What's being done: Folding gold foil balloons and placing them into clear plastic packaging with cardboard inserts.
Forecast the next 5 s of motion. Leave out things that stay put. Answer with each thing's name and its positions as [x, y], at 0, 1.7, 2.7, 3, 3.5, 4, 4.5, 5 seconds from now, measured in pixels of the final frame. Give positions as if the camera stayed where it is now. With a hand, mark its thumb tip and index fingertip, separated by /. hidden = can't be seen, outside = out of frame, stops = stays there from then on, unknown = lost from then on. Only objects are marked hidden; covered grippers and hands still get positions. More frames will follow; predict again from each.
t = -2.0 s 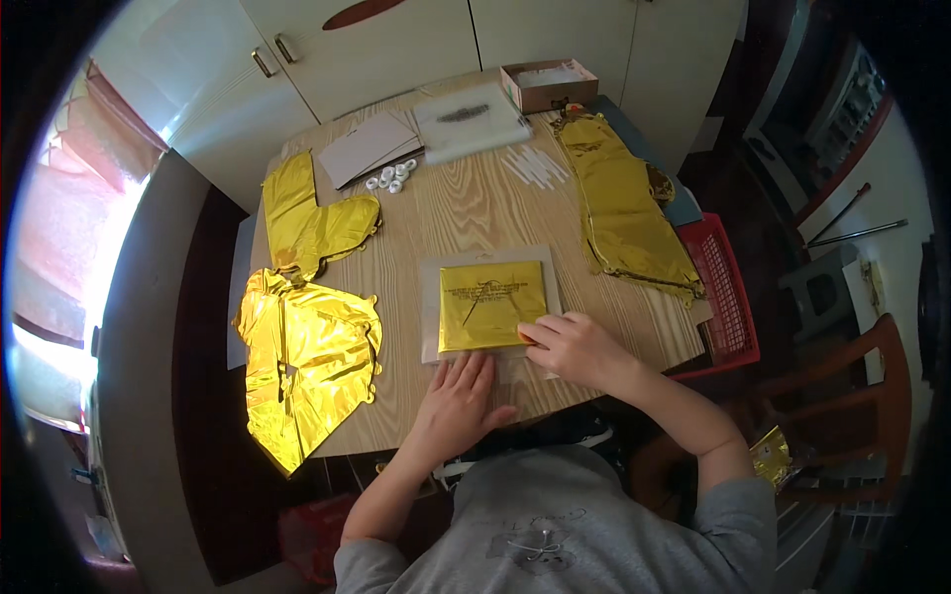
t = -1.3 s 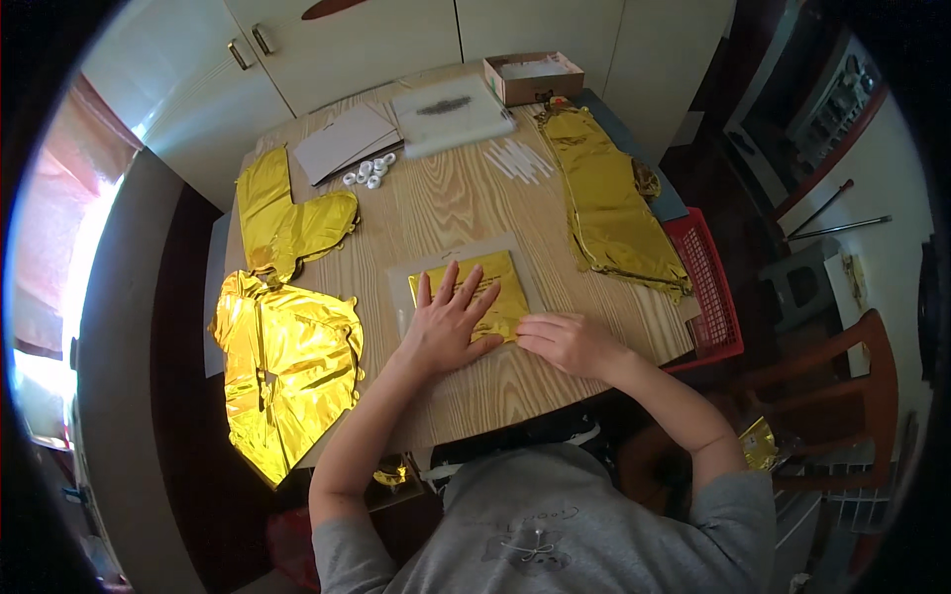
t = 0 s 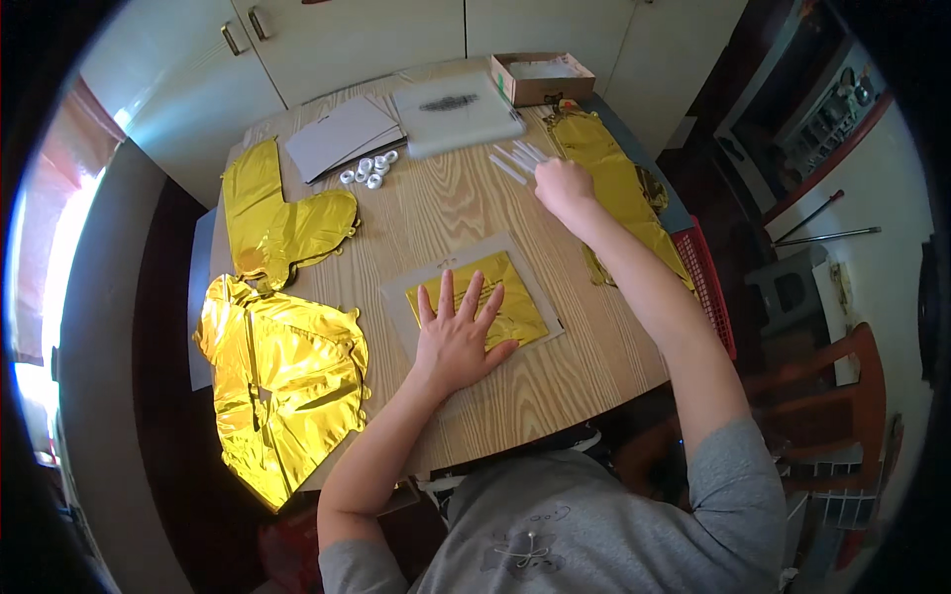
white plastic straw: [538, 156] [566, 334] hidden hidden hidden hidden hidden hidden
left hand: [513, 342]/[497, 285] [505, 357]/[504, 341] [517, 366]/[526, 318] [519, 365]/[526, 318] [521, 366]/[530, 318] [520, 364]/[519, 313] [484, 325]/[447, 277] [468, 315]/[448, 276]
right hand: [548, 183]/[547, 185] [564, 370]/[558, 349] [553, 344]/[544, 312] [547, 342]/[541, 311] [538, 340]/[541, 307] [525, 293]/[509, 273] [522, 287]/[500, 259] [480, 407]/[473, 397]

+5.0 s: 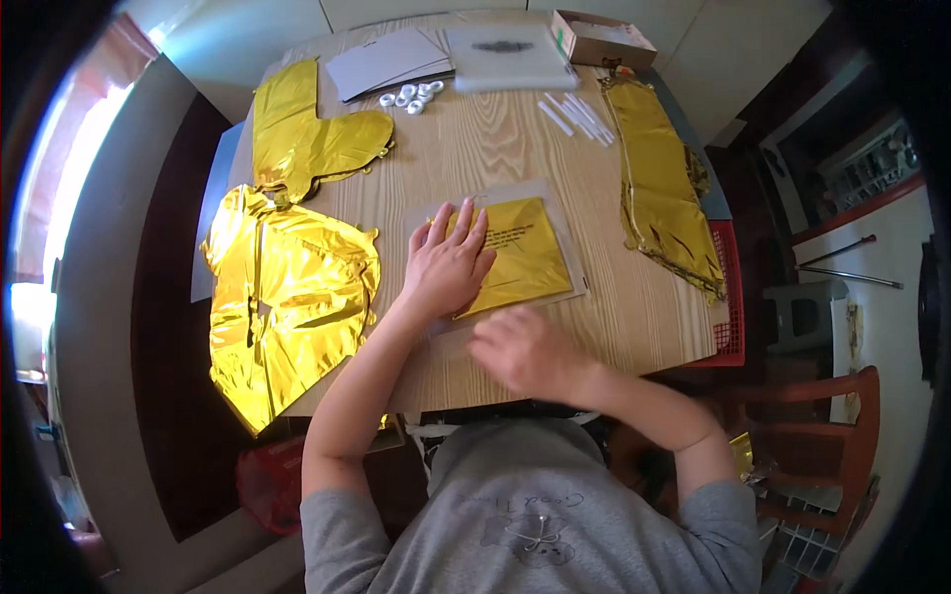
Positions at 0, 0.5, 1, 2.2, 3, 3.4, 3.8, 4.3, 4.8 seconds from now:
clear plastic package with folded gold balloons and cardboard insert: [498, 255] [498, 256] [506, 273] [502, 328] [500, 328] [501, 330] [509, 335] stops
left hand: [490, 256]/[476, 212] [491, 255]/[482, 213] [496, 274]/[492, 228] [427, 435]/[448, 398] [434, 416]/[442, 403] [435, 413]/[438, 408] [437, 412]/[442, 410] [434, 406]/[434, 403] [437, 400]/[430, 404]
right hand: [487, 352]/[482, 340] [450, 352]/[451, 350] [484, 389]/[488, 381] [606, 393]/[588, 379] [596, 387]/[597, 377] [584, 392]/[598, 380] [582, 396]/[595, 381] [583, 389]/[597, 381] [584, 382]/[598, 384]

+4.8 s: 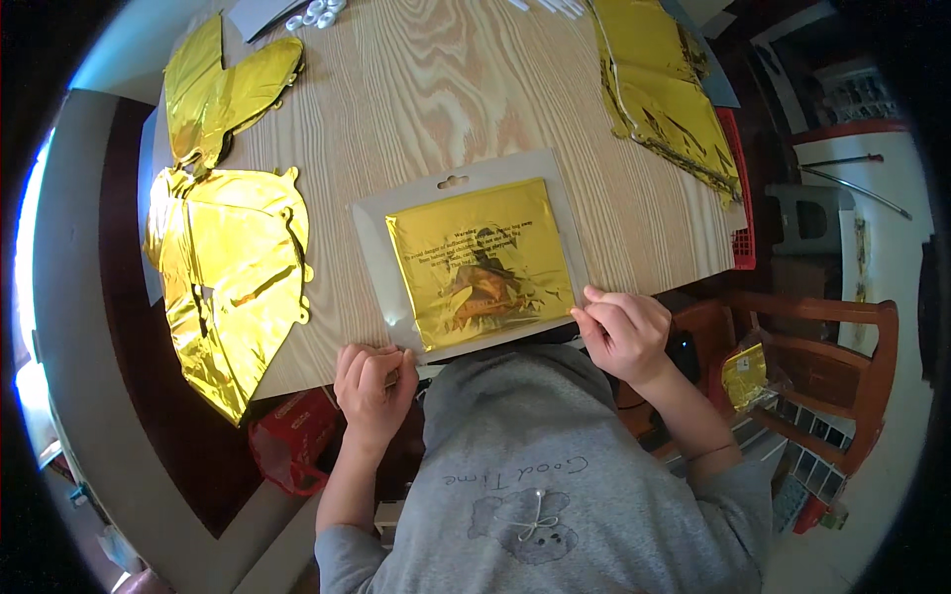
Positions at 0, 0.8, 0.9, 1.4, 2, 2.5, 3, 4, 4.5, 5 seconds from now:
clear plastic package with folded gold balloons and cardboard insert: [475, 261] [473, 258] [471, 256] [467, 247] [465, 244] [467, 240] [473, 238] [470, 236] [460, 221] [461, 208]
left hand: [405, 351]/[394, 361] [402, 343]/[392, 355] [399, 340]/[390, 351] [488, 373]/[464, 311] [468, 305]/[431, 238] [503, 299]/[475, 222] [513, 271]/[475, 202] [414, 235]/[403, 194] [376, 170]/[340, 147] [305, 248]/[296, 180]
right hand: [577, 310]/[594, 313] [588, 294]/[595, 280] [589, 293]/[594, 276] [568, 334]/[539, 302] [573, 281]/[567, 252] [554, 274]/[563, 251] [524, 239]/[517, 194] [520, 224]/[519, 162] [511, 215]/[536, 136] [618, 152]/[591, 103]

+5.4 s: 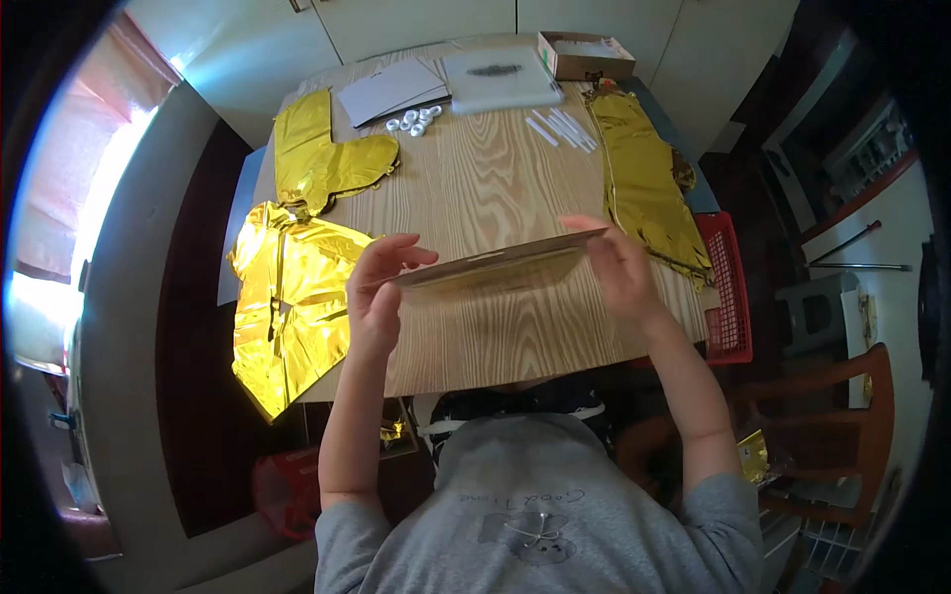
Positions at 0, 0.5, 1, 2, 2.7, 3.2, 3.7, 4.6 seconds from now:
clear plastic package with folded gold balloons and cardboard insert: [498, 264] [490, 270] [491, 277] [669, 350] [686, 333] [693, 315] hidden hidden
left hand: [395, 277]/[412, 238] [429, 284]/[421, 267] [414, 271]/[419, 263] [591, 376]/[626, 366] [556, 362]/[579, 343] [555, 366]/[577, 345] [591, 422]/[599, 384] [387, 434]/[380, 429]
right hand: [589, 236]/[565, 223] [563, 247]/[551, 238] [557, 251]/[541, 249] [719, 371]/[717, 342] [710, 313]/[710, 314] [717, 310]/[714, 315] [663, 379]/[627, 410] [703, 559]/[662, 576]

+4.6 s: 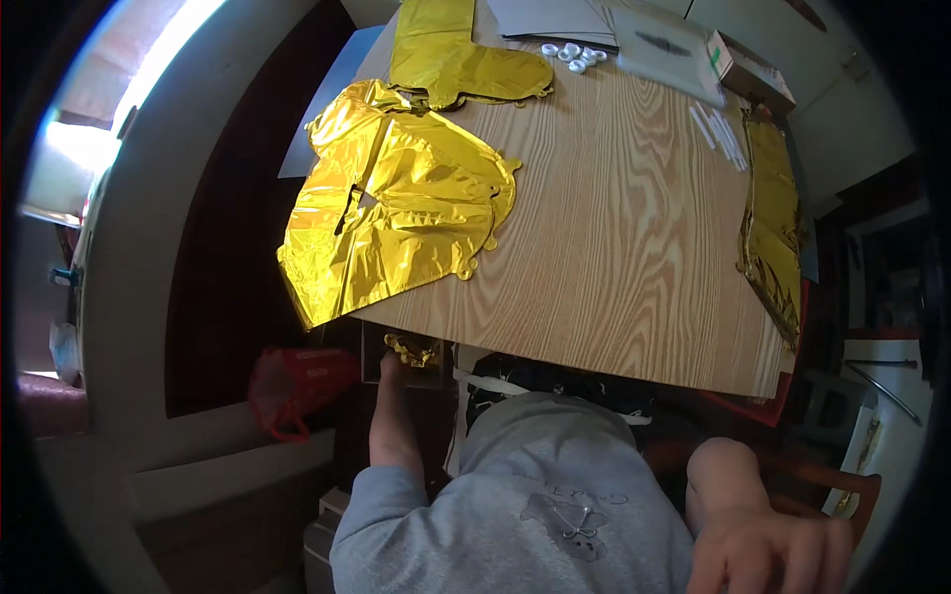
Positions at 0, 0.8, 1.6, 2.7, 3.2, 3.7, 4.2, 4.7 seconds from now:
gold foil letter A balloon: [394, 200] [394, 200] [384, 189] [243, 199] [182, 197] [187, 278] [570, 222] [668, 212]
left hand: [405, 364]/[399, 357] [437, 291]/[436, 265] [428, 244]/[414, 232] [168, 174]/[164, 178] [81, 204]/[77, 210] [191, 101]/[181, 106] [557, 45]/[543, 57] [581, 234]/[593, 180]

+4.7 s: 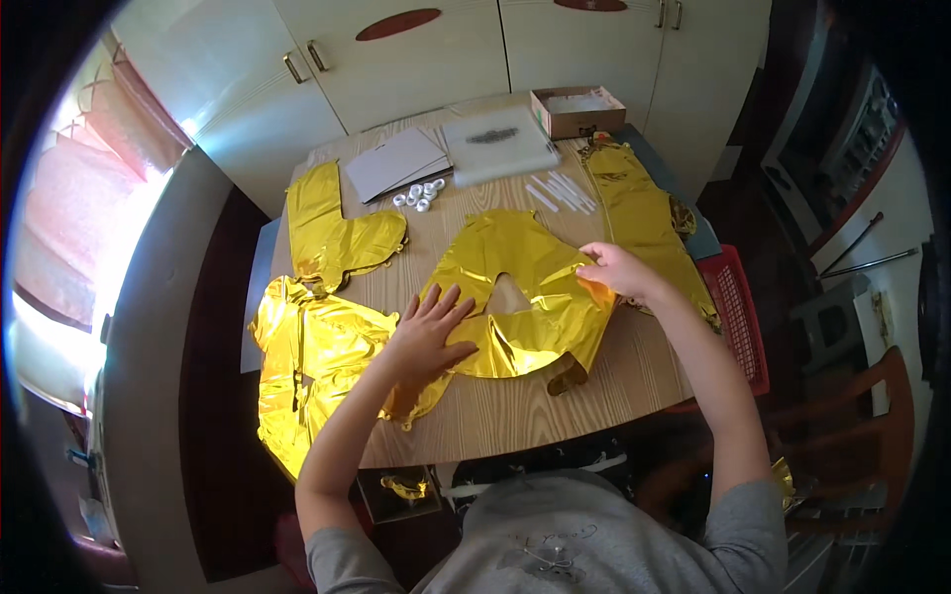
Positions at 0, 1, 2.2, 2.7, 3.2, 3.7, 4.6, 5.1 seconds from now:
gold foil letter A balloon: [513, 304] [488, 315] [464, 314] stops
gold foil letter A balloon: [312, 364] [312, 364] [311, 369] [297, 367] [292, 371] [263, 405] [279, 399] [284, 390]
left hand: [473, 346]/[468, 298] [471, 356]/[454, 311] [315, 380]/[315, 385] [295, 363]/[312, 369] [277, 377]/[277, 382] [199, 437]/[205, 422] [233, 406]/[236, 387] [274, 386]/[281, 379]
right hand: [579, 272]/[576, 261] [629, 321]/[623, 268] [461, 329]/[450, 305] [364, 356]/[355, 325] [352, 338]/[343, 323] [339, 391]/[323, 358] [323, 338]/[326, 355] [336, 394]/[331, 388]

